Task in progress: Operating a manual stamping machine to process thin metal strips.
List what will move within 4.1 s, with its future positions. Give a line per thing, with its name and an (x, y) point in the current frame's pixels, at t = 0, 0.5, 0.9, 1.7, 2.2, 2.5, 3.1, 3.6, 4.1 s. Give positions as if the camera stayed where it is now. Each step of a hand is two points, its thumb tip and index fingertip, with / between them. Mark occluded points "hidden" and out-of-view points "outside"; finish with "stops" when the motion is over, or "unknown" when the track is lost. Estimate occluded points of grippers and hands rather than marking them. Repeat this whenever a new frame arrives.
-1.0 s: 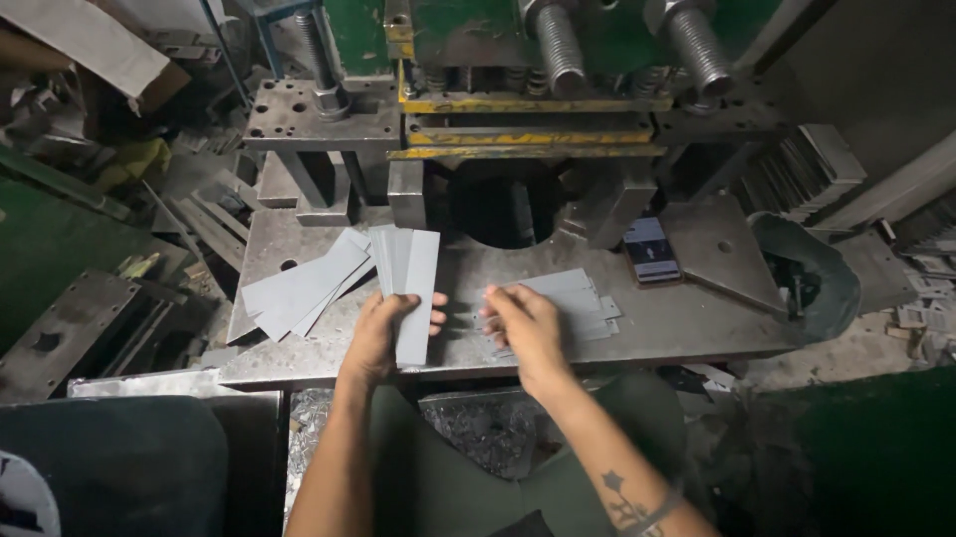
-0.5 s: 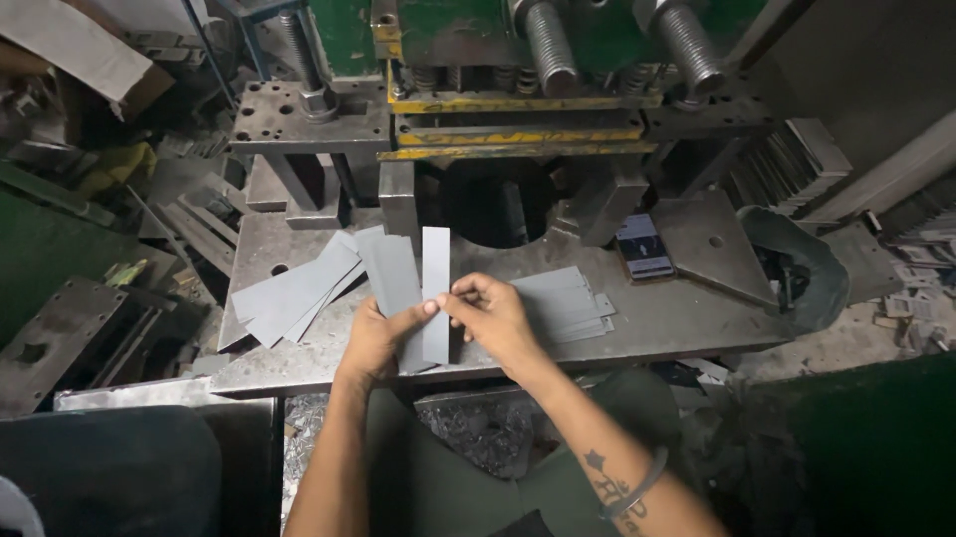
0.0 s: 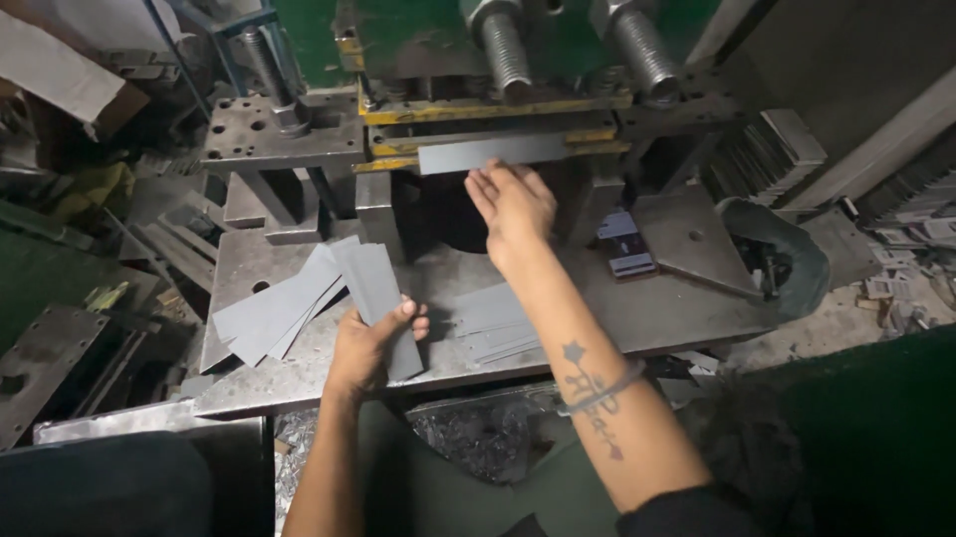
thin grey metal strip: (491, 152) (490, 155) (493, 144) (492, 134) (494, 135) (499, 185) (511, 288) (506, 298) (506, 298)
left hand: (415, 302)/(407, 298) (426, 301)/(414, 297) (427, 302)/(417, 299) (420, 300)/(414, 298) (415, 298)/(410, 304) (420, 293)/(408, 304) (389, 298)/(406, 306) (430, 318)/(407, 318) (425, 319)/(407, 319)
right hand: (493, 164)/(501, 166) (492, 167)/(497, 169) (496, 155)/(504, 157) (509, 134)/(518, 145) (512, 135)/(520, 148) (515, 147)/(528, 148) (516, 292)/(521, 296) (441, 327)/(449, 323) (429, 334)/(433, 330)

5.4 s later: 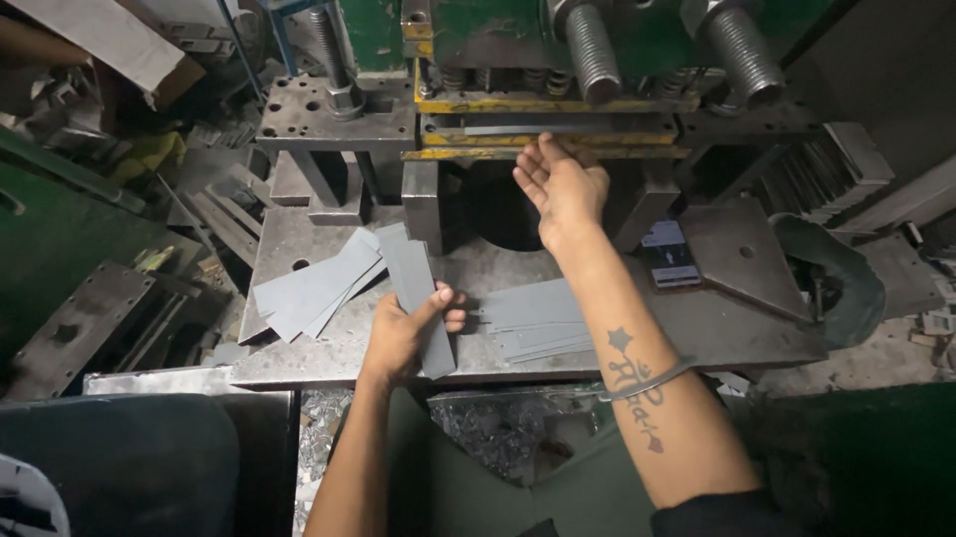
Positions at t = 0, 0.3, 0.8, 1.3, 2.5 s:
thin grey metal strip: (530, 130) (544, 129) (549, 128) hidden (542, 280)
left hand: (451, 288)/(449, 286) (449, 287)/(446, 287) (451, 289)/(449, 291) (448, 287)/(447, 293) (432, 283)/(445, 294)
right hand: (548, 136)/(548, 142) (565, 137)/(565, 140) (565, 135)/(569, 149) (565, 137)/(572, 144) (527, 304)/(545, 268)

